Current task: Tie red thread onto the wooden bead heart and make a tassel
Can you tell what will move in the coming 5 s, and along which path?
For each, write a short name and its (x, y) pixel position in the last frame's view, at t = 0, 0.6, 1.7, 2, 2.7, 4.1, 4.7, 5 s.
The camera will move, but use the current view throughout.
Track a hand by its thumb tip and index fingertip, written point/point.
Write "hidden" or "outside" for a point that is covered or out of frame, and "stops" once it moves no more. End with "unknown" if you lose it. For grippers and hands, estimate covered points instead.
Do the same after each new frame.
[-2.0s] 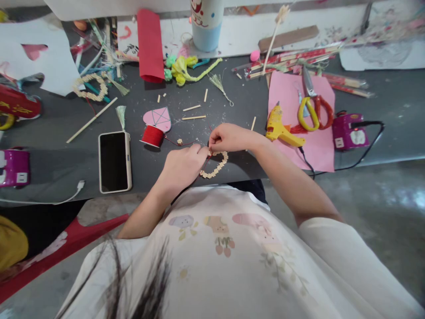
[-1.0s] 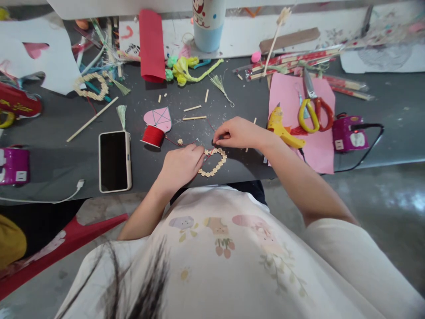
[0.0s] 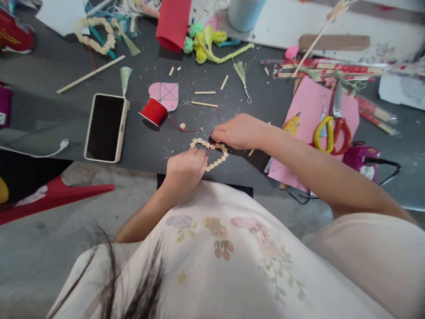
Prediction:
left hand: (204, 158)/(199, 162) (203, 158)/(199, 162) (202, 158)/(198, 164) (202, 158)/(198, 164) (201, 159)/(198, 163) (198, 164)/(195, 170) (199, 144)/(201, 141) (200, 143)/(201, 142)
right hand: (224, 137)/(220, 141) (218, 139)/(217, 143) (220, 139)/(217, 143) (220, 139)/(219, 143) (220, 137)/(219, 140) (222, 138)/(225, 138) (217, 141)/(212, 143) (218, 141)/(213, 145)

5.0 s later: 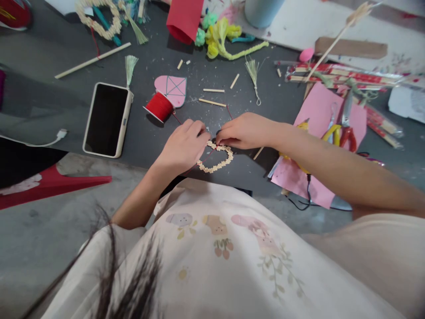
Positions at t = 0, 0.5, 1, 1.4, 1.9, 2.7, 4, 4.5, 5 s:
short piece of red thread: (230, 114) (229, 113) (227, 112) (218, 137) (218, 140) (228, 114) (231, 120) (232, 119) (230, 122)
left hand: (205, 143)/(206, 141) (204, 143)/(208, 141) (204, 144)/(208, 141) (206, 144)/(207, 141) (208, 155)/(203, 155) (215, 133)/(211, 136) (207, 127)/(203, 135) (208, 128)/(203, 133) (212, 135)/(208, 137)
right hand: (224, 142)/(218, 145) (225, 141)/(219, 143) (225, 138)/(220, 140) (223, 137)/(219, 137) (223, 137)/(220, 136) (227, 139)/(226, 137) (231, 141)/(228, 143) (232, 142)/(233, 143) (228, 138)/(228, 138)

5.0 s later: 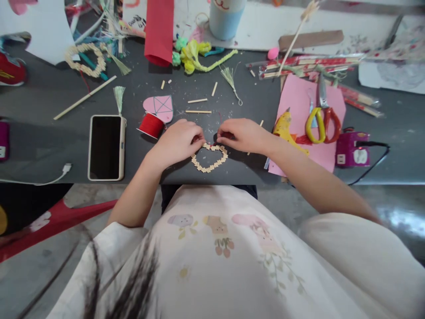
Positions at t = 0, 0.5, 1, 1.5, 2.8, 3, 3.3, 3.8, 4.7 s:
short piece of red thread: (218, 127) (221, 124) (220, 128) (214, 135) (227, 126) (217, 131) (211, 125) (209, 127) (209, 136)
right hand: (219, 141)/(220, 140) (224, 143)/(224, 143) (220, 142)/(222, 143) (214, 141)/(213, 141) (224, 134)/(225, 146) (217, 133)/(219, 139) (218, 127)/(218, 131) (213, 131)/(210, 133) (209, 137)/(211, 140)

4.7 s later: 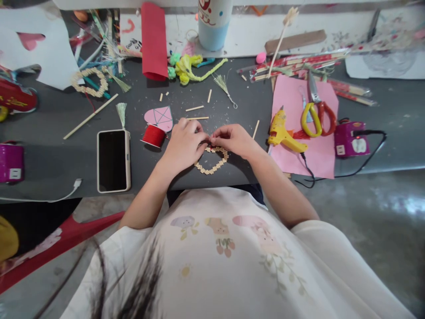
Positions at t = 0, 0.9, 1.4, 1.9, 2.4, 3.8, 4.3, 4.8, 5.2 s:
short piece of red thread: (209, 140) (211, 144) (213, 145) (212, 146) (212, 145) (212, 149) hidden hidden hidden
left hand: (206, 143)/(206, 142) (212, 147)/(208, 148) (212, 146)/(208, 150) (210, 144)/(208, 148) (210, 143)/(211, 144) (201, 128)/(197, 132) (200, 127)/(200, 130) (202, 124)/(201, 128) (206, 123)/(201, 128)
right hand: (209, 142)/(211, 143) (212, 143)/(212, 144) (218, 144)/(215, 144) (218, 142)/(217, 144) (217, 143)/(217, 145) (219, 154)/(218, 156) (220, 157)/(218, 159) stops

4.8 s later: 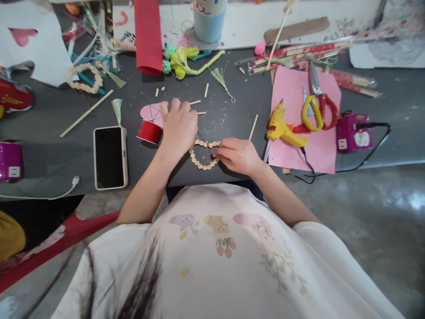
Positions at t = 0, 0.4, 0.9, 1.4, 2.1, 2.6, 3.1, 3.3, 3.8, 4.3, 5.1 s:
wooden bead heart: (206, 155) (205, 155) (206, 154) (209, 154) (210, 157) (208, 158) (210, 159) (210, 159) (208, 148) (210, 147) (209, 151)
short piece of red thread: hidden hidden (211, 140) (207, 130) (216, 139) (209, 145) (209, 144) (209, 144) (216, 133) (216, 127) (217, 133)
left hand: (199, 120)/(197, 123) (202, 118)/(198, 124) (198, 121)/(195, 124) (200, 141)/(199, 140) (203, 150)/(204, 148) (204, 154)/(204, 150) (205, 155)/(206, 153) (204, 154)/(206, 152) (206, 139)/(199, 132) (208, 134)/(201, 127) (210, 141)/(203, 135)
right hand: (218, 152)/(215, 156) (218, 153)/(215, 157) (218, 144)/(217, 145) (215, 134)/(215, 135) (224, 125)/(223, 121) (213, 150)/(212, 149) (214, 148)/(212, 150) (214, 147)/(214, 149) (219, 137)/(220, 135) (220, 126)/(220, 123) (219, 127)/(219, 127)

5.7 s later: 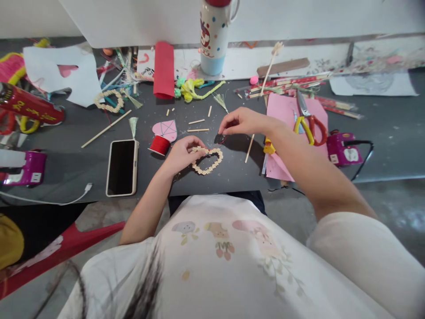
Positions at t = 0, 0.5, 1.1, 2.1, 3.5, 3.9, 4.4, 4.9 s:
short piece of red thread: (220, 140) (219, 141) (213, 139) (203, 133) (204, 137) (204, 136) (199, 131) (204, 137)
left hand: (207, 153)/(205, 149) (203, 149)/(207, 144) (201, 151)/(208, 148) (203, 143)/(205, 141) (203, 135)/(203, 137) (203, 136)/(204, 132) (192, 138)/(193, 137) (208, 145)/(207, 146)
right hand: (223, 135)/(220, 135) (223, 136)/(220, 134) (220, 134)/(215, 133) (206, 131)/(202, 130) (203, 145)/(205, 148) (202, 146)/(203, 148) (201, 141)/(204, 143) (201, 134)/(204, 136)

